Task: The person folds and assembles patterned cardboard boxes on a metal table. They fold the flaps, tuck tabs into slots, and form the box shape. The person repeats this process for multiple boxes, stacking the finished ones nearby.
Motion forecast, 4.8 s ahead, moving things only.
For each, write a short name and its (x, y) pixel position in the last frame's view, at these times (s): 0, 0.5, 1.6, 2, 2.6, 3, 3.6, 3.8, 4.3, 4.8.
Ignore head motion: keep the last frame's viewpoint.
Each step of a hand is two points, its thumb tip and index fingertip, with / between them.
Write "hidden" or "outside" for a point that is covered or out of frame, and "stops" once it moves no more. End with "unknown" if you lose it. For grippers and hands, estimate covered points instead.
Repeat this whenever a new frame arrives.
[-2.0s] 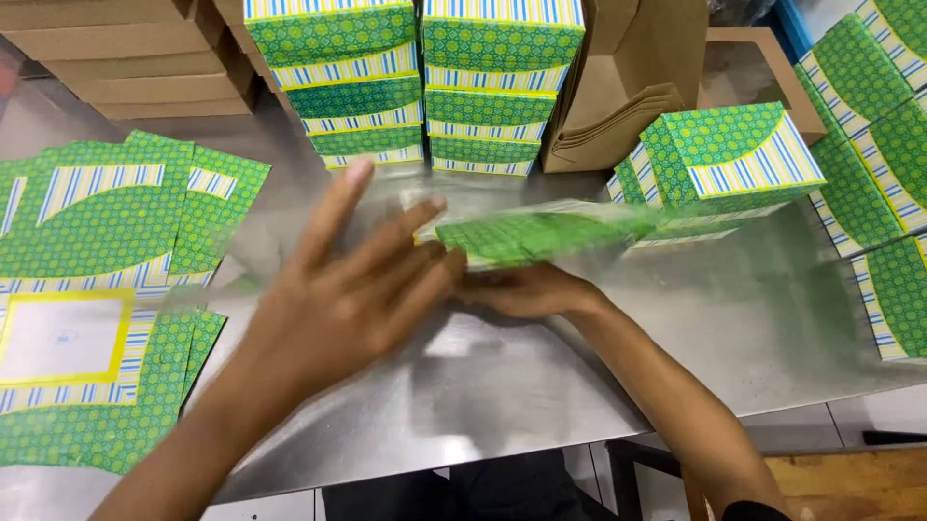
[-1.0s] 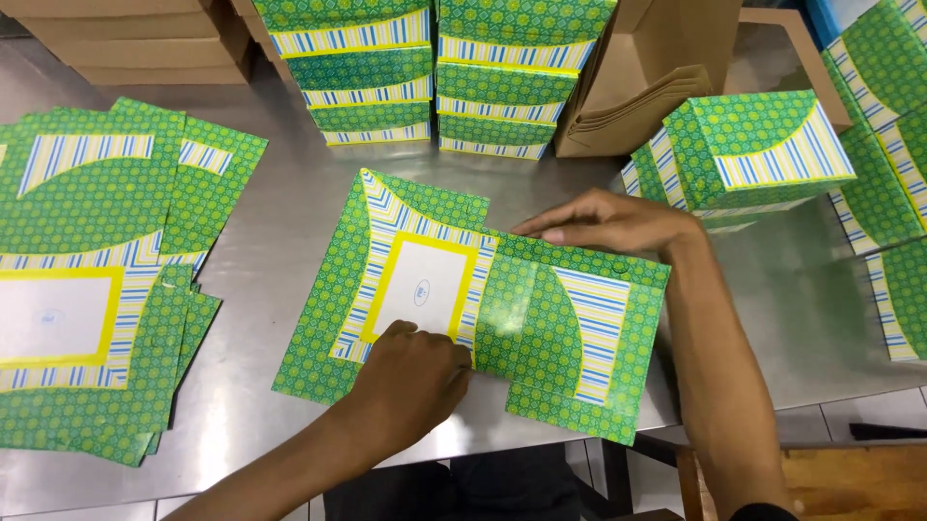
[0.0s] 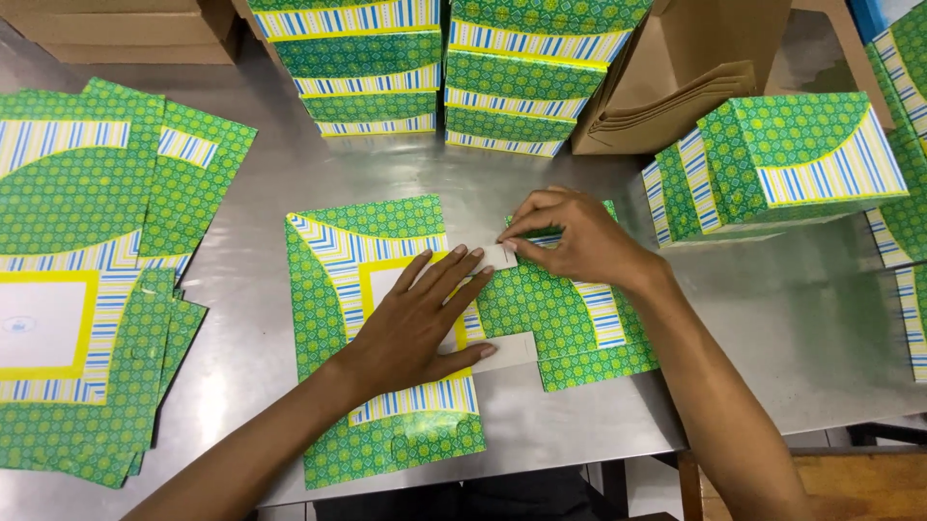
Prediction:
green patterned flat cardboard box blank: (466, 317) (473, 320) (469, 323) (471, 325) (474, 326) (467, 325) (474, 326) (475, 325) (474, 322) (447, 302)
left hand: (490, 351)/(494, 279) (485, 367)/(497, 297) (482, 368)/(497, 314) (481, 369)/(495, 316) (485, 366)/(499, 318) (485, 367)/(499, 316) (485, 368)/(500, 320) (484, 366)/(500, 317) (489, 373)/(499, 292) (458, 350)/(466, 256)
right hand: (511, 244)/(504, 242) (513, 254)/(508, 201) (464, 260)/(485, 181) (508, 257)/(504, 190) (498, 263)/(502, 192) (455, 263)/(493, 185) (505, 263)/(506, 193) (514, 265)/(507, 196) (491, 261)/(494, 197) (491, 359)/(461, 236)

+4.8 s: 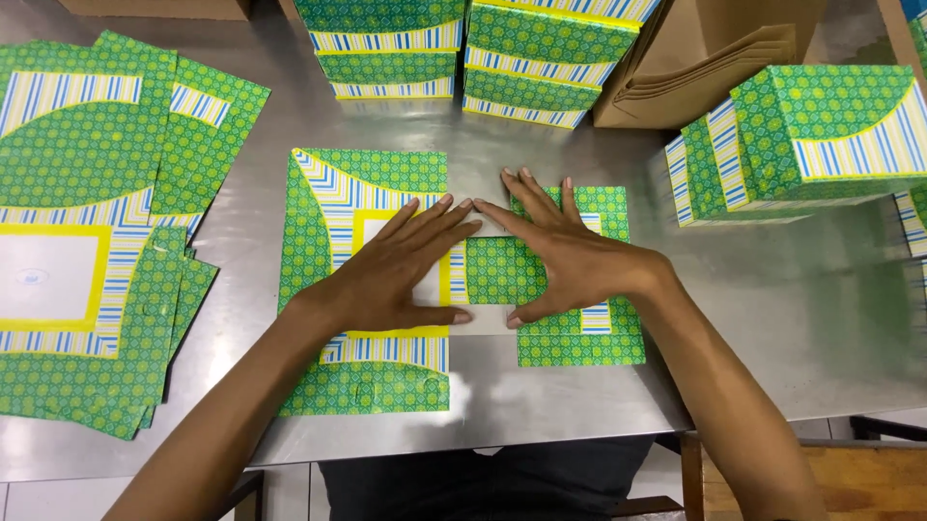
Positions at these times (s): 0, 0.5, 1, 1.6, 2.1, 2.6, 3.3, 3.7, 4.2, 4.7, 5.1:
green patterned flat cardboard box blank: (461, 275) (458, 276) (458, 277) (461, 275) (461, 275) (462, 277) (465, 278) (461, 287) (472, 213) (510, 253) (493, 299)
left hand: (469, 324)/(481, 229) (472, 321)/(485, 228) (466, 310)/(484, 230) (470, 310)/(485, 230) (470, 310)/(485, 227) (469, 310)/(488, 226) (469, 260)/(478, 216) (456, 211)/(469, 205) (500, 234)/(512, 227) (479, 373)/(499, 360) (483, 372)/(481, 381)
right hand: (503, 334)/(477, 208) (468, 342)/(474, 189) (442, 331)/(468, 190) (497, 342)/(490, 186) (469, 343)/(480, 188) (446, 336)/(470, 190) (504, 288)/(514, 241) (493, 366)/(492, 352) (495, 289)/(467, 272) (559, 211)/(508, 211) (583, 139)/(509, 196)

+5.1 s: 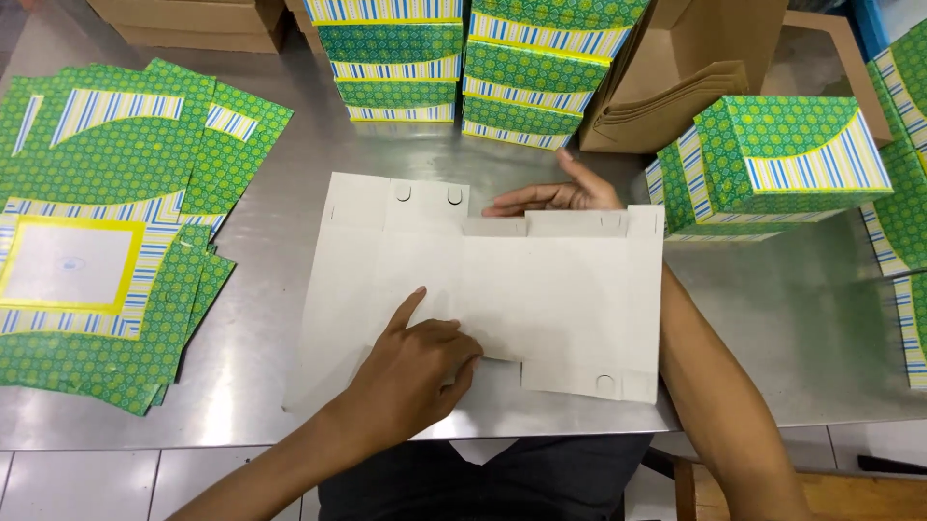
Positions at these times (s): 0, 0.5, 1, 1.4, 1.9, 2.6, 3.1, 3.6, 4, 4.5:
left hand: (469, 361)/(468, 370) (472, 371)/(456, 385) (494, 374)/(468, 351) (485, 271)/(468, 260) (454, 240)/(440, 231) (426, 285)/(429, 225) (431, 291)/(433, 217) stops
right hand: (562, 154)/(498, 203) (568, 150)/(506, 187) (524, 201)/(515, 206) (486, 275)/(465, 232) (440, 323)/(441, 210) (459, 336)/(453, 229) (414, 336)/(441, 223) (380, 332)/(432, 221) (462, 333)/(451, 225) (425, 343)/(442, 227)

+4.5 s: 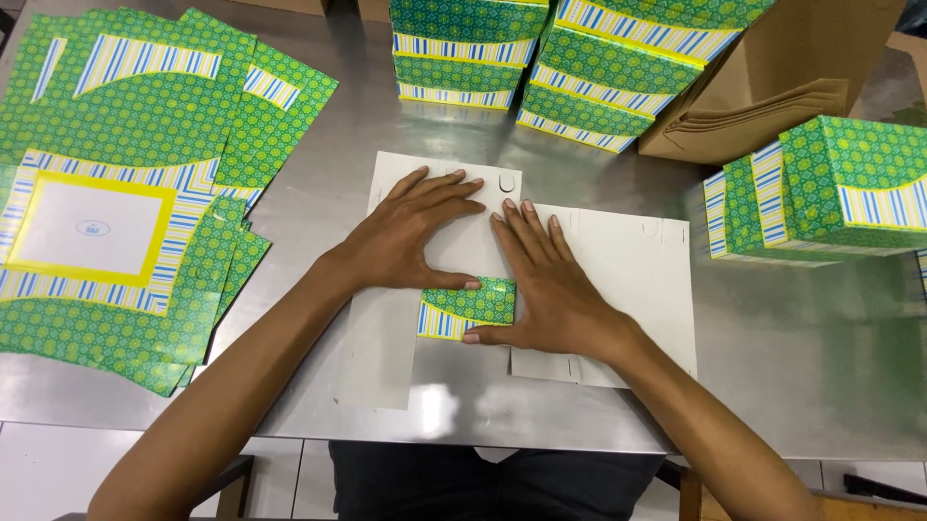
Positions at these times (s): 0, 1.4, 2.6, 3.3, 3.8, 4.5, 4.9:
left hand: (478, 292)/(486, 211) (473, 252)/(477, 175) (488, 200)/(477, 151) (528, 169)/(521, 164) (491, 314)/(497, 278) (522, 333)/(507, 289) (520, 327)/(507, 285)
right hand: (466, 344)/(492, 223) (500, 345)/(501, 223) (501, 345)/(507, 204) (520, 290)/(514, 206) (527, 235)/(518, 213) (468, 231)/(510, 209) (439, 223)/(485, 197)

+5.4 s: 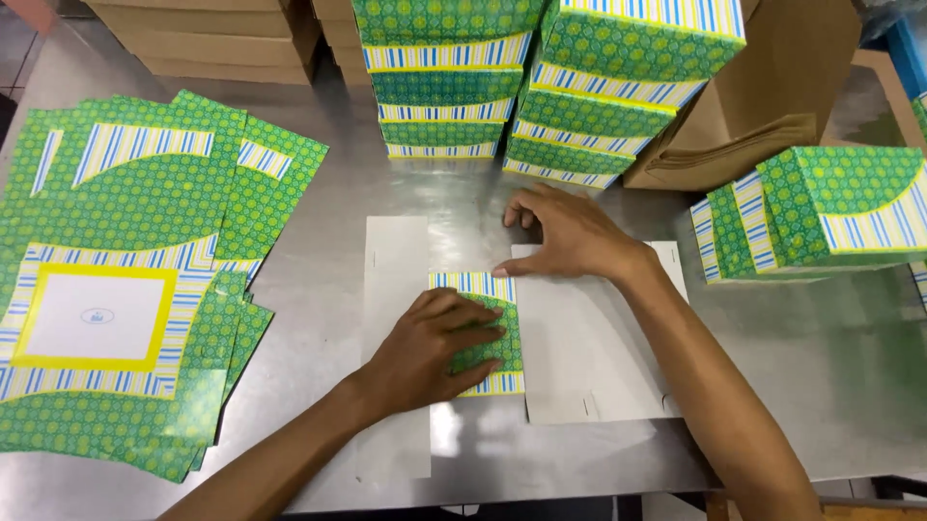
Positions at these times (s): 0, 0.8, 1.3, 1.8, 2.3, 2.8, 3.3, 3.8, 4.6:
green patterned flat cardboard box blank: (524, 336) (533, 334) (535, 335) (542, 340) (546, 331) (539, 337) (535, 336) (533, 337) (544, 332)
left hand: (497, 362)/(501, 337) (505, 366)/(510, 334) (500, 363)/(508, 334) (506, 390)/(514, 356) (492, 446)/(506, 404) (504, 444)/(504, 409) (446, 295)/(417, 224) (412, 278)/(371, 232) (444, 308)/(408, 244)
right hand: (502, 278)/(510, 231) (456, 279)/(483, 234) (450, 278)/(472, 241) (520, 307)/(514, 270) (518, 278)/(511, 262) (516, 264)/(518, 209) (518, 263)/(525, 222) (522, 275)/(530, 238) (555, 245)/(554, 243)

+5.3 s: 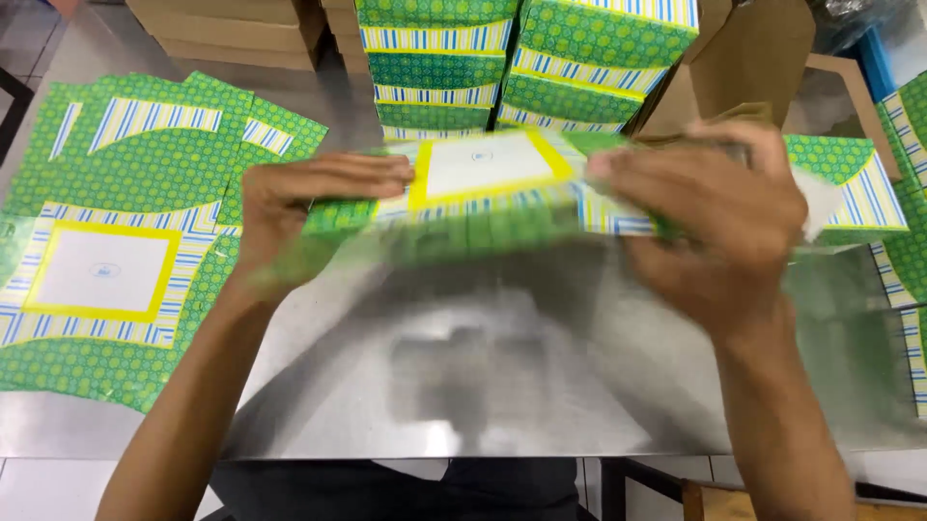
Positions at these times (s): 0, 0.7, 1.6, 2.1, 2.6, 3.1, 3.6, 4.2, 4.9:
green patterned flat cardboard box blank: (558, 185) (504, 303) (506, 318) (500, 307) (496, 277) stops
left hand: (390, 226)/(394, 191) (367, 375)/(415, 321) (442, 273)/(431, 203) (436, 217)/(437, 194) (431, 250)/(438, 238) (433, 398)/(456, 252) (447, 390)/(462, 259) (483, 324)/(477, 255) (450, 407)/(465, 266)
right hand: (646, 180)/(596, 174) (484, 403)/(476, 380) (452, 464)/(454, 394) (441, 438)/(450, 372) (448, 365)/(447, 329) (497, 297)/(478, 271) (482, 380)/(479, 357) (497, 252)/(488, 231) (450, 232)/(422, 218)

